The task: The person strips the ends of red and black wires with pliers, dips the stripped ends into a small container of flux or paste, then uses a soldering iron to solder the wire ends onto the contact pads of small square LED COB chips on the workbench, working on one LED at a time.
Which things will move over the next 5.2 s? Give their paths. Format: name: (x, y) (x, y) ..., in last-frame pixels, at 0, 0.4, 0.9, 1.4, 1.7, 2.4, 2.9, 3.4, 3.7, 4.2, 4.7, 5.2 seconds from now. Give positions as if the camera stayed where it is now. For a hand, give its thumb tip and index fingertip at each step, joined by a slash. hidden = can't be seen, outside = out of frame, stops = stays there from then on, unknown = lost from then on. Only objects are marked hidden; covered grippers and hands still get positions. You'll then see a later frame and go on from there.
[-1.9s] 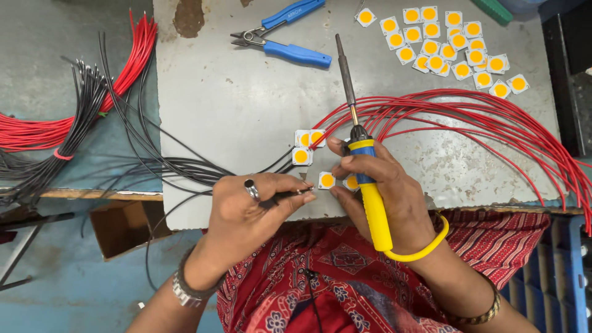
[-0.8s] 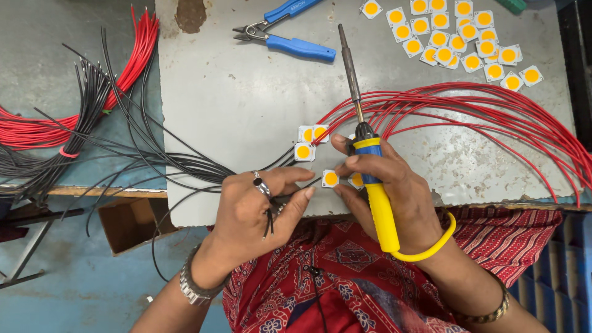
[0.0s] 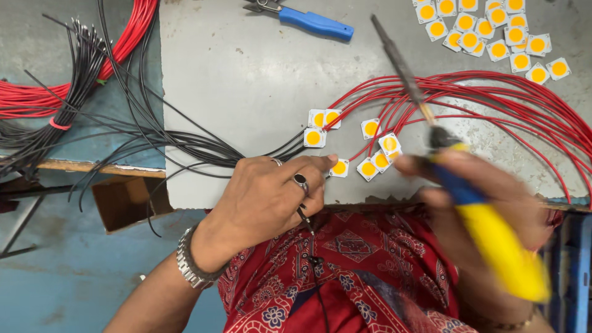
yellow and blue soldering iron: (451, 166) (530, 204) (480, 181) (470, 199) (483, 199) (458, 208) (469, 202) (571, 258) (500, 284) (491, 277) (498, 283) (537, 217)
left hand: (317, 189)/(313, 181) (319, 187)/(314, 175) (321, 184)/(323, 169) (322, 189)/(324, 172) (324, 190)/(321, 176) (318, 191)/(320, 181) (320, 191)/(323, 178) (310, 198)/(299, 199) (302, 197)/(295, 200) (306, 195)/(296, 196) (301, 195)/(292, 200) (326, 186)/(319, 181)
right hand: (427, 191)/(444, 161) (581, 202)/(549, 195) (512, 176)/(501, 176) (490, 201)/(488, 189) (488, 216)/(486, 194) (452, 216)/(451, 193) (475, 215)/(468, 185) (576, 270)/(575, 250) (476, 299)/(502, 287) (463, 288)/(482, 276) (469, 296)/(493, 284) outside/(572, 206)

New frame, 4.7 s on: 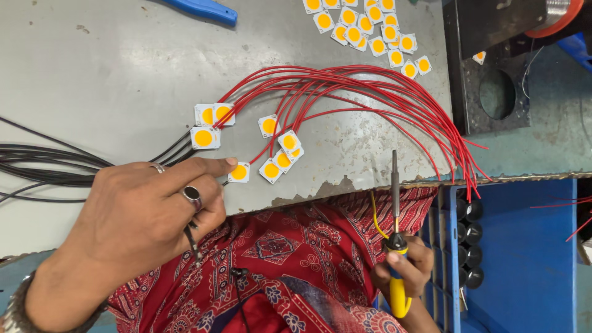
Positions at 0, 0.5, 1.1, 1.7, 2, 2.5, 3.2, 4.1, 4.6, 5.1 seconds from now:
yellow and blue soldering iron: (397, 253) (415, 195) (367, 180) (360, 179) (375, 171) (424, 105) (261, 8) (211, 19) outside (288, 104)
loose bunch of black wires: (46, 165) (36, 156) (53, 151) (51, 152) (41, 154) outside outside outside outside outside
square white and yellow LED chip: (239, 172) (239, 172) (239, 172) (239, 172) (239, 172) (230, 126) (221, 107) (225, 115) stops
square white and yellow LED chip: (269, 126) (269, 126) (269, 126) (269, 126) (269, 126) (269, 126) hidden hidden (222, 88) (233, 154)
left hand: (200, 204)/(187, 212) (227, 190)/(219, 185) (233, 200)/(221, 192) (232, 196)/(221, 188) (229, 197)/(219, 187) (193, 191)/(196, 153) (178, 130)/(179, 107) (176, 143)/(170, 127) (141, 110)/(133, 91) (183, 157)/(180, 122)
right hand: (377, 269)/(393, 254) (469, 205)/(437, 182) (374, 190)/(379, 168) (373, 189)/(369, 161) (394, 178)/(393, 158) (444, 161)/(443, 113) (252, 83)/(243, 30) (229, 90)/(186, 45) (255, 81)/(265, 22) (261, 147)/(256, 119)

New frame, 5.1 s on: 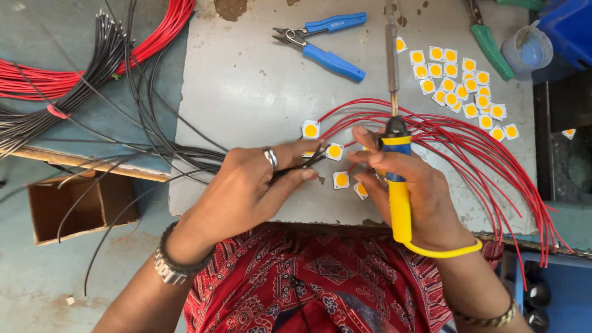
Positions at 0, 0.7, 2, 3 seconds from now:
yellow and blue soldering iron: (397, 148) (424, 153) (438, 160) (440, 165)
loose bunch of black wires: (190, 158) (182, 156) stops
left hand: (306, 174)/(311, 148) (293, 158)/(285, 140) (294, 150)/(298, 137) (297, 175)/(300, 163)
right hand: (359, 179)/(373, 155) (372, 185)/(408, 163) (378, 188)/(422, 169) (381, 192)/(424, 174)

